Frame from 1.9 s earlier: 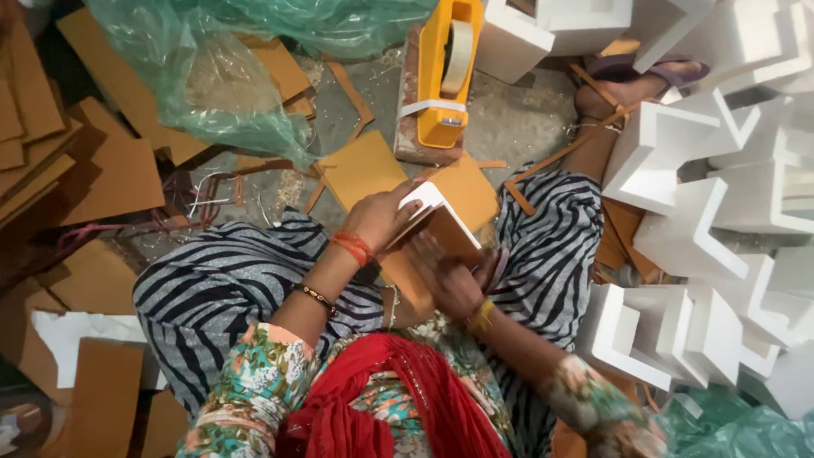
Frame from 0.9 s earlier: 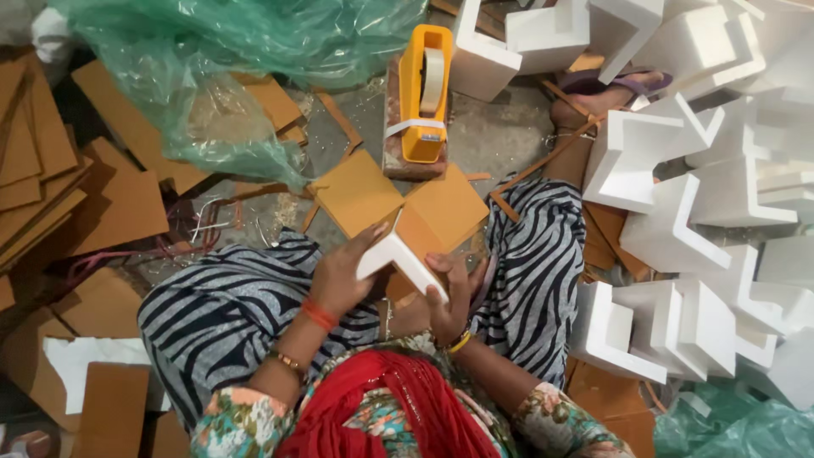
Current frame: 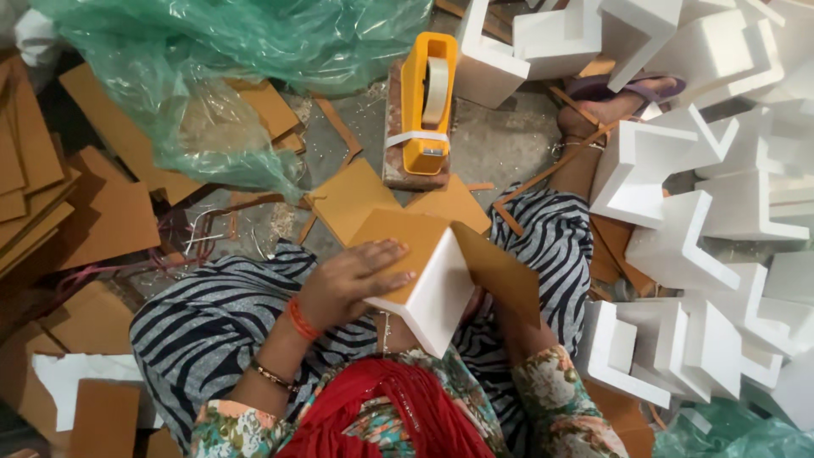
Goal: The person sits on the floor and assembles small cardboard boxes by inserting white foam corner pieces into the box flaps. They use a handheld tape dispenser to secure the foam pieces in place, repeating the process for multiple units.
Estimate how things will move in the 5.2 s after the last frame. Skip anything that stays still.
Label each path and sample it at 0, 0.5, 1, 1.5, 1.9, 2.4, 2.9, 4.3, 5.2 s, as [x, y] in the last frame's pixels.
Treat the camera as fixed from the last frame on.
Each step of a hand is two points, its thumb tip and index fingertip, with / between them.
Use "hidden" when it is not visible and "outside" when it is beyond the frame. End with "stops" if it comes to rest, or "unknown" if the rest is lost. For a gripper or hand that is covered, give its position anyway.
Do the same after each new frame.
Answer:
white foam corner piece: [430, 293] [429, 316] [422, 278] [380, 206] [400, 202] [400, 196] [403, 201] [403, 206] [401, 208]
brown cardboard inner liner: hidden hidden hidden hidden hidden [394, 240] [396, 244] [391, 249] [387, 256]
tan notched cardboard sheet: [439, 252] [409, 271] [412, 253] [391, 237] [396, 223] hidden hidden hidden hidden
left hand: [386, 291]/[412, 275] [394, 311]/[418, 306] [404, 286]/[415, 247] [373, 225]/[366, 179] [406, 223]/[415, 179] [395, 204]/[393, 178] [377, 206]/[397, 187] [408, 203]/[398, 193] [410, 207]/[398, 197]
right hand: [468, 235]/[445, 235] [466, 241]/[440, 236] [443, 209]/[425, 197] [390, 204]/[402, 198] [421, 194]/[422, 193] [449, 174]/[449, 194] [413, 209]/[426, 182] [406, 220]/[415, 195] [440, 135]/[436, 147]

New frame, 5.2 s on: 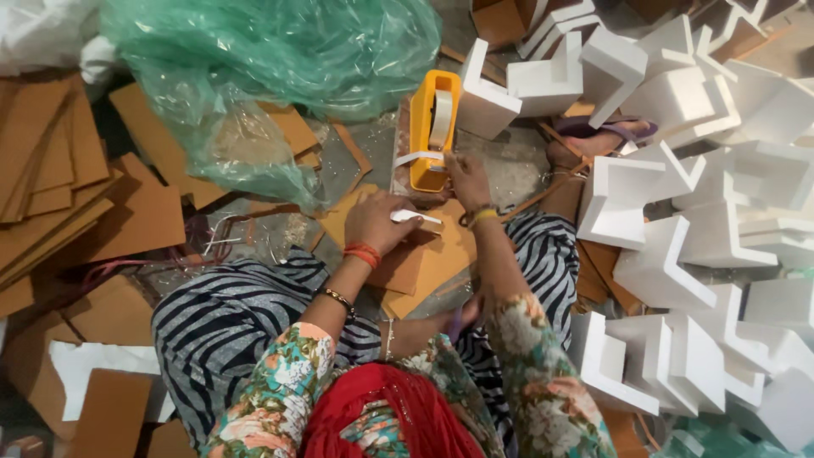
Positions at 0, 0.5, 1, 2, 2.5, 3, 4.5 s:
white foam corner piece: [412, 220] [413, 215] [418, 221] [410, 231] [418, 222] [421, 223] [400, 253]
left hand: [421, 219]/[410, 210] [421, 219]/[413, 212] [423, 221]/[414, 209] [409, 236]/[408, 209] [412, 230]/[417, 209] [414, 239]/[421, 208] [405, 239]/[394, 209]
right hand: [446, 156]/[443, 167] [424, 234]/[433, 252] [433, 189]/[434, 192] [420, 245]/[422, 215] [437, 150]/[442, 162] [419, 243]/[436, 236] [453, 215]/[451, 212]

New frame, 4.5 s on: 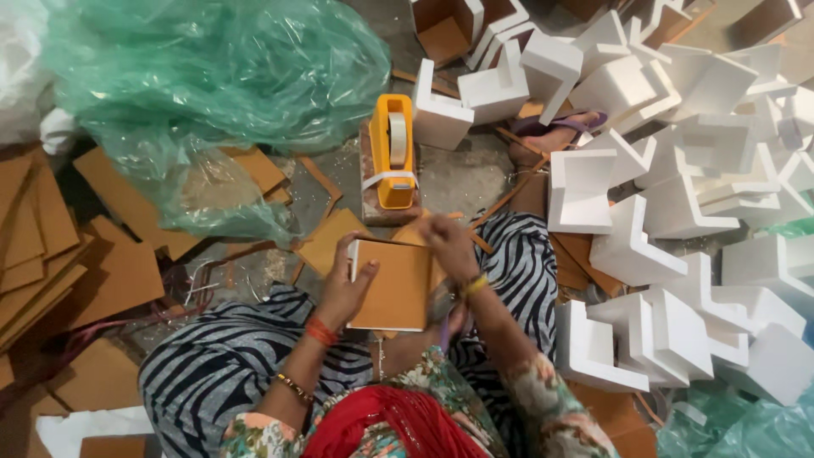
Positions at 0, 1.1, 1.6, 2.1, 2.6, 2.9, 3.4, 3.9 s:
white foam corner piece: [371, 277] [404, 267] [407, 249] [547, 388] hidden hidden hidden hidden
tan notched cardboard sheet: [392, 285] [424, 273] [432, 269] [551, 388] hidden hidden hidden hidden
white foam corner piece: [581, 191] [581, 191] [581, 191] [581, 191] [581, 191] [581, 178] [592, 155] [417, 268]
left hand: [374, 263]/[359, 235] [417, 264]/[389, 227] [426, 299]/[422, 249] [457, 398]/[482, 327] [367, 255]/[367, 241] [355, 252]/[355, 242] [352, 253]/[337, 234] [349, 252]/[324, 224]
right hand: [420, 231]/[417, 228] [406, 197]/[412, 194] [458, 241]/[446, 233] [551, 292]/[532, 274] [711, 67]/[755, 35] [558, 227]/[568, 205] [591, 187]/[632, 167] [441, 273]/[441, 241]

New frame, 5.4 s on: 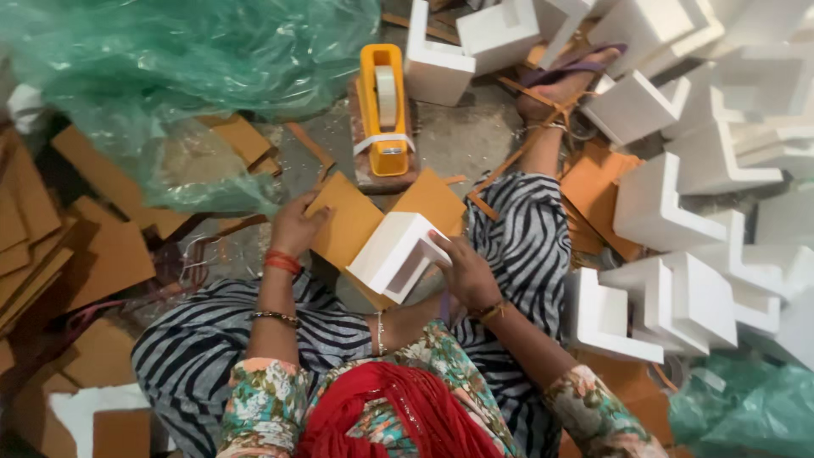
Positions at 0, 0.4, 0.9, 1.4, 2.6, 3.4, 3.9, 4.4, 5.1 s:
white foam corner piece: [399, 256] [397, 260] [388, 259] [391, 252] [394, 247] [404, 231] [389, 254] [381, 261] [359, 209]
brown cardboard inner liner: [600, 188] [600, 188] [600, 188] [600, 188] [392, 239] [399, 256] [383, 282] [381, 287] [361, 252]
tan notched cardboard sheet: [382, 244] [379, 245] [393, 237] [412, 229] [418, 216] [414, 223] [428, 223] [404, 247] hidden
left hand: [327, 208]/[320, 195] [320, 208]/[324, 205] [361, 227]/[356, 221] [374, 246]/[374, 213] [378, 226]/[368, 210] [385, 244]/[380, 211] [364, 260]/[359, 223] [363, 263]/[361, 226] [357, 215]/[350, 192]
right hand: [437, 263]/[432, 230] [436, 268]/[433, 236] [419, 267]/[410, 229] [524, 190]/[535, 167] [434, 300]/[405, 238] [385, 309]/[385, 272] [468, 216]/[467, 207] [418, 256]/[404, 227] [401, 166]/[396, 172]

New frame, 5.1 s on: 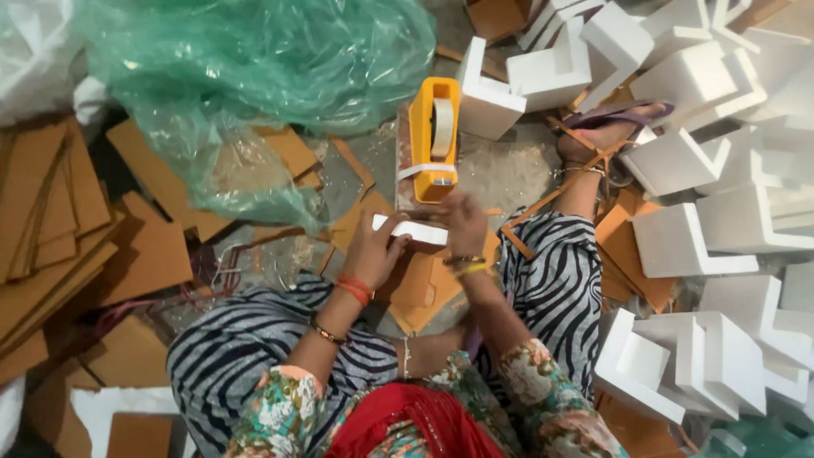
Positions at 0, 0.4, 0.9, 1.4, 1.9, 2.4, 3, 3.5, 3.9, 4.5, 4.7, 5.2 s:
white foam corner piece: [411, 233] [410, 226] [421, 229] [439, 247] [411, 216] [419, 235] [422, 226] [424, 235] [436, 274] [408, 222] [418, 226] [418, 223]
brown cardboard inner liner: [410, 276] [408, 268] [424, 272] [429, 282] [419, 246] [412, 278] [415, 267] [416, 272] [420, 300] [411, 261] [420, 265] [409, 265]
left hand: [408, 238]/[404, 215] [410, 234]/[405, 211] [400, 242]/[412, 216] [416, 253]/[434, 234] [372, 235]/[374, 211] [416, 240]/[420, 221] [418, 230]/[420, 217] [415, 246]/[425, 218] [425, 270]/[442, 262] [386, 236]/[383, 209] [415, 230]/[408, 200] [418, 225]/[422, 209]
right hand: [455, 196]/[448, 201] [447, 228]/[452, 246] [449, 213]/[440, 208] [456, 241]/[451, 233] [454, 240]/[466, 218] [456, 193]/[453, 185] [446, 260]/[454, 277] [440, 207]/[436, 197] [459, 260]/[449, 253] [437, 242]/[449, 219] [441, 241]/[449, 219] [428, 160]/[437, 167]

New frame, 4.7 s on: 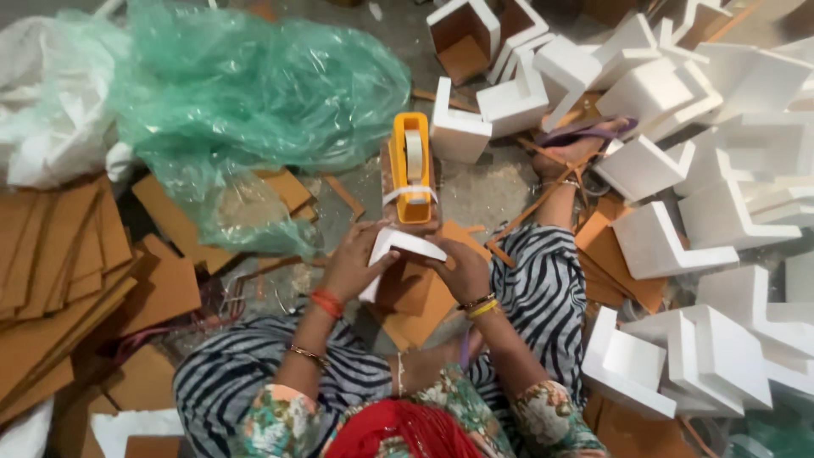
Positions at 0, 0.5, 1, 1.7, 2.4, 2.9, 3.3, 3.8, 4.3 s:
white foam corner piece: [401, 248] [402, 246] [405, 241] [419, 255] [391, 281] [403, 275] [407, 272] [413, 272] [456, 295]
tan notched cardboard sheet: hidden hidden hidden hidden [409, 287] [423, 279] [423, 278] [432, 280] [483, 299]
left hand: [397, 253]/[389, 225] [402, 247]/[405, 232] [401, 247]/[405, 230] [401, 265]/[407, 247] [392, 272]/[376, 239] [401, 264]/[391, 241] [417, 266]/[398, 239] [423, 281]/[403, 238] [457, 363]/[472, 317]
right hand: [425, 261]/[430, 239] [410, 186]/[419, 191] [416, 258]/[431, 265] [428, 238]/[431, 237] [441, 258]/[436, 247] [422, 198]/[430, 204] [416, 269]/[434, 239] [422, 203]/[415, 219] [477, 273]/[479, 234]

